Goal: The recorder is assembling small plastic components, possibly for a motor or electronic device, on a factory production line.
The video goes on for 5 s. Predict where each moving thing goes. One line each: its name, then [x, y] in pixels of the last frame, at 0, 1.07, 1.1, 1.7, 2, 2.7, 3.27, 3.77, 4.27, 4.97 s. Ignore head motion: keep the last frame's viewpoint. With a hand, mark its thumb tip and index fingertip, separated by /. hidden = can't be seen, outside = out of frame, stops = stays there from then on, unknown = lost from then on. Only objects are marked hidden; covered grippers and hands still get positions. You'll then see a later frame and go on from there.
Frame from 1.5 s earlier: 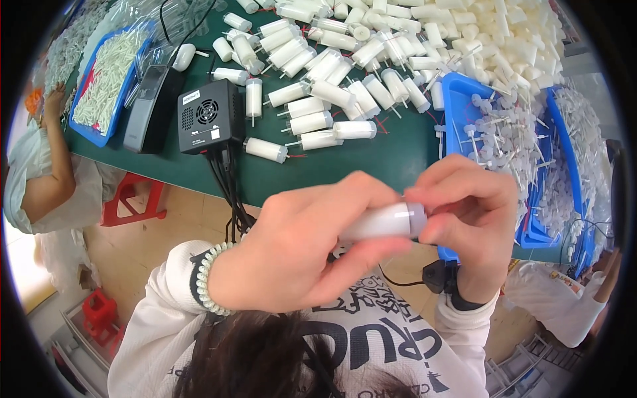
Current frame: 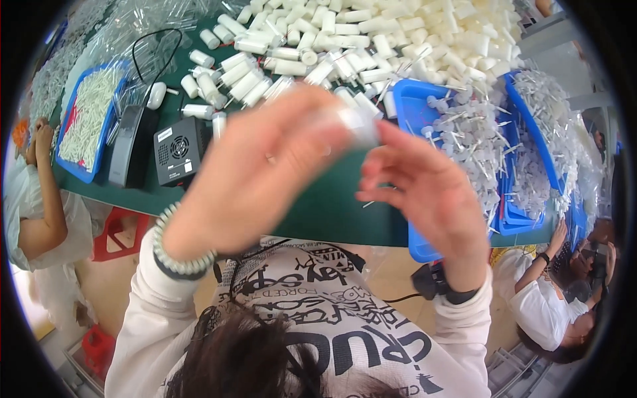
gray cap with rod and red wire: hidden [362, 126] [338, 146] [246, 143] [262, 161] [280, 196] [256, 191] [215, 189] [126, 171] [135, 175]
white foam cylinder: hidden hidden hidden [392, 48] [388, 144] [368, 187] [328, 186] [252, 180] [146, 155] [155, 164]
left hand: [337, 133]/[340, 129] [325, 151]/[324, 111] [341, 168]/[341, 131] [250, 159]/[246, 129] [265, 184]/[258, 145] [271, 210]/[272, 201] [253, 201]/[241, 171] [222, 200]/[202, 175] [145, 181]/[120, 158] [147, 181]/[138, 146]
right hand: [424, 198]/[382, 130] [402, 132]/[396, 120] [383, 158]/[373, 145] [397, 60]/[392, 37] [402, 163]/[406, 121] [379, 205]/[386, 169] [328, 212]/[326, 166] [263, 203]/[247, 163] [196, 54]/[209, 35] [220, 14]/[213, 3]

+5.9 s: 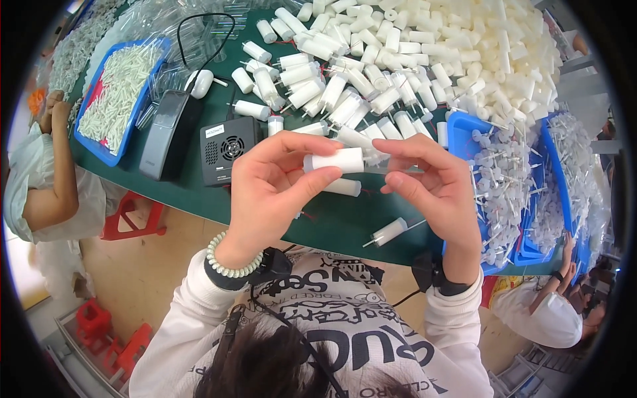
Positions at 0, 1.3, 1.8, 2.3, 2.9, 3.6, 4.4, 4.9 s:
gray cap with rod and red wire: [311, 164] [302, 176] [365, 225] [416, 244] [410, 258] [420, 256] [424, 263] [413, 257]
white foam cylinder: [338, 161] [323, 153] [383, 200] [390, 229] [380, 248] [387, 252] [390, 266] [385, 261]
clear plastic tube: [384, 161] [338, 139] [389, 193] [386, 227] [376, 247] [384, 252] [387, 266] [382, 262]
left hand: [334, 175]/[333, 148] [317, 181]/[325, 134] [372, 229]/[374, 185] [348, 231]/[375, 210] [369, 258]/[378, 235] [377, 267]/[393, 230] [382, 274]/[400, 237] [381, 271]/[389, 242]
right hand: [391, 180]/[380, 147] [396, 229]/[400, 194] [400, 207]/[402, 170] [398, 245]/[412, 180] [394, 260]/[407, 234] [410, 267]/[418, 226] [413, 264]/[419, 237] [410, 258]/[412, 240]

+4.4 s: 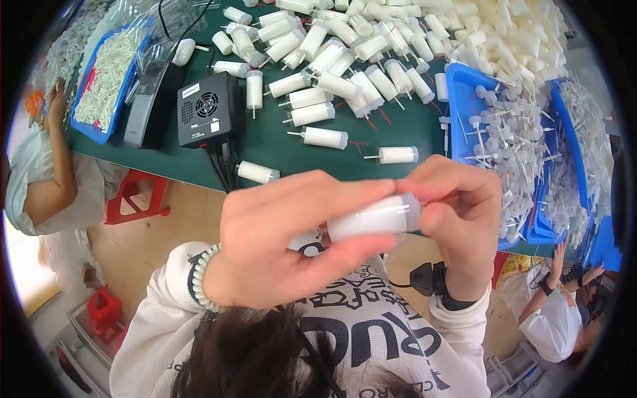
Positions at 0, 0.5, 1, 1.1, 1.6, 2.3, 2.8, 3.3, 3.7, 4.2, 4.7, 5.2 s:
gray cap with rod and red wire: [411, 212] [399, 208] [404, 218] [403, 223] [420, 218] [394, 161] [304, 160] [348, 147] stops
white foam cylinder: [370, 220] [366, 215] [371, 227] [371, 230] [381, 220] [372, 180] [284, 161] [331, 150] stops
clear plastic tube: [366, 221] [363, 217] [368, 228] [368, 230] [378, 221] [370, 182] [284, 161] [331, 150] stops
left hand: [364, 233]/[381, 182] [364, 231]/[372, 193] [362, 249]/[378, 201] [363, 249]/[379, 205] [379, 226]/[391, 231] [367, 171]/[381, 199] [288, 176]/[287, 153] [320, 177]/[324, 119] [337, 189]/[350, 132] [342, 196]/[344, 128] unknown
right hand: [404, 221]/[408, 185] [401, 215]/[401, 190] [409, 230]/[410, 203] [406, 231]/[406, 208] [418, 224]/[423, 192] [402, 177]/[392, 143] [446, 156]/[445, 128] [448, 140]/[449, 120] [439, 86]/[434, 56] [424, 66]/[428, 37] [446, 50]/[441, 40] [461, 39]/[457, 35]

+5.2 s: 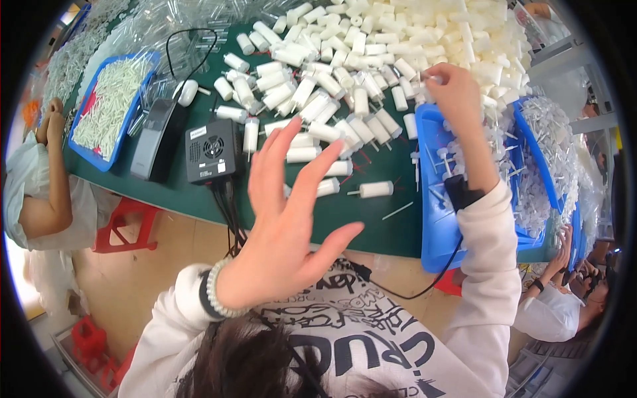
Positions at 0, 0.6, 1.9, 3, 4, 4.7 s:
white foam cylinder: hidden [389, 108] [367, 213] [205, 159] [244, 178] [316, 206]
gray cap with rod and red wire: [430, 78] [428, 127] [420, 215] [227, 143] [214, 179] [278, 203]
clear plastic tube: hidden hidden hidden hidden [331, 168] [380, 199]
left hand: [343, 219]/[338, 144] [352, 177]/[348, 129] [345, 215]/[376, 186] [214, 180]/[209, 141] [241, 187]/[251, 159] [313, 211]/[321, 181]
right hand: [426, 79]/[423, 76] [385, 130]/[408, 126] [417, 227]/[418, 171] [238, 49]/[249, 37] [349, 176]/[354, 158] [385, 219]/[391, 178]

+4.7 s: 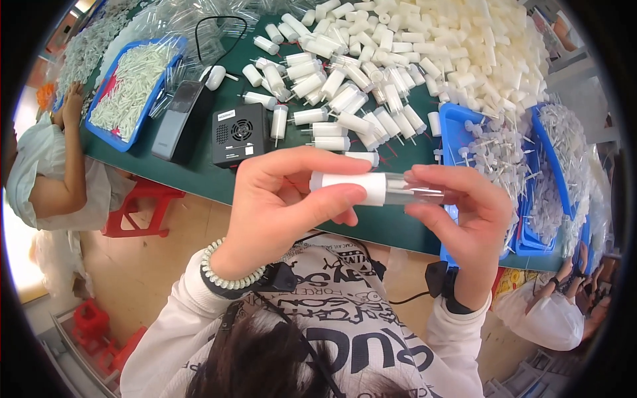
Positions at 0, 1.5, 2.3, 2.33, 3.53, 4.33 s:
white foam cylinder: [354, 189] [384, 190] [363, 173] [366, 172] [384, 215] [376, 212]
gray cap with rod and red wire: [317, 183] [354, 190] [363, 156] [368, 163] [404, 208] [408, 209]
clear plastic tube: [413, 189] [417, 195] [363, 181] [365, 177] [382, 216] [372, 213]
left hand: [352, 193]/[360, 165] [352, 204]/[360, 171] [369, 183]/[349, 113] [364, 178]/[344, 112] [380, 229]/[393, 193] [378, 232]/[386, 193]
right hand: [416, 210]/[425, 169] [410, 213]/[421, 176] [373, 210]/[392, 167] [374, 214]/[389, 169] [402, 222]/[407, 195] [403, 222]/[411, 197]

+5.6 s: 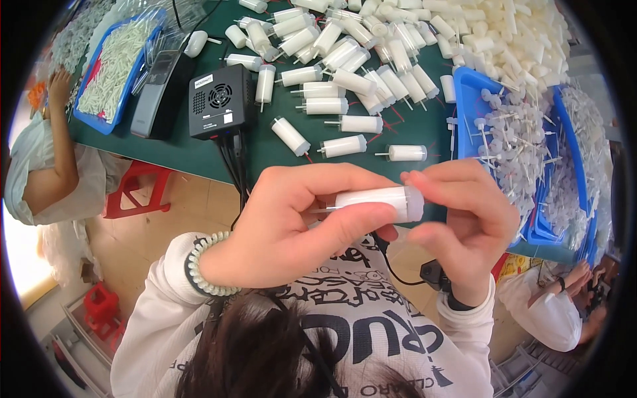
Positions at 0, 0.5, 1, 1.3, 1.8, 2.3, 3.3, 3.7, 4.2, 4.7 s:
white foam cylinder: [372, 206] [374, 221] [385, 216] [379, 212] [383, 228] [377, 213] hidden hidden hidden hidden
gray cap with rod and red wire: [414, 204] [413, 223] [431, 215] [422, 209] [417, 225] [415, 217] hidden hidden hidden hidden
clear plastic tube: [368, 206] [370, 221] [381, 216] [375, 212] [380, 228] [374, 213] hidden hidden hidden hidden
white foam cylinder: hidden hidden hidden hidden hidden hidden [441, 93] [461, 67] [464, 104] [460, 178]
left hand: [378, 214]/[388, 195] [380, 224]/[398, 212] [380, 238]/[397, 193] [372, 229]/[390, 187] [386, 239]/[398, 202] [386, 223]/[406, 192] [308, 79]/[303, 25] [353, 169]/[381, 108] [362, 190]/[381, 144] [400, 158]/[414, 122]
right hand: [397, 220]/[412, 187] [408, 230]/[421, 225] [435, 245]/[436, 184] [422, 234]/[421, 191] [417, 239]/[418, 207] [405, 236]/[413, 197] [447, 98]/[448, 82] [463, 81]/[458, 72] [452, 123]/[450, 125] [418, 171]/[425, 139]

